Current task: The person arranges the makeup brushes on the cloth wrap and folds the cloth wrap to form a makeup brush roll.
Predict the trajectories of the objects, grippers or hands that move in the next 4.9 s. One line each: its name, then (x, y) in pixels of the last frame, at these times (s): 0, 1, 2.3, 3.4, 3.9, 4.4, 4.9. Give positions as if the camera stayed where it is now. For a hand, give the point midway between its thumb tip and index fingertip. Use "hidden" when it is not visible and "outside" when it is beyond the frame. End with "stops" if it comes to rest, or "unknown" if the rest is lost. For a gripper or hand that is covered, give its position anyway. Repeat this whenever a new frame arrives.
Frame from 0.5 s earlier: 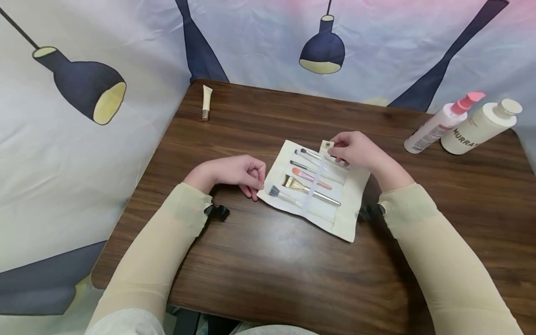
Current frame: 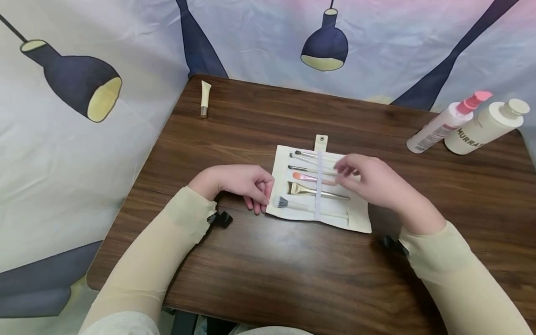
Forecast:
cream cloth makeup brush wrap: (319, 188) (320, 181) (319, 176) (320, 181) (321, 174) stops
left hand: (259, 201) (272, 190) unknown
right hand: (330, 173) (348, 203) (351, 185) (345, 194) (352, 177) (350, 170) (348, 163)

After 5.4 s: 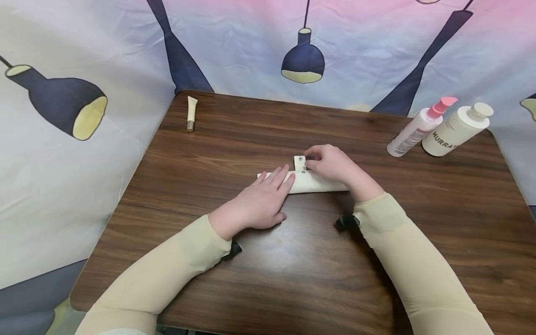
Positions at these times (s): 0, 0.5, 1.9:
right hand: (298, 156) (296, 169) (299, 174)

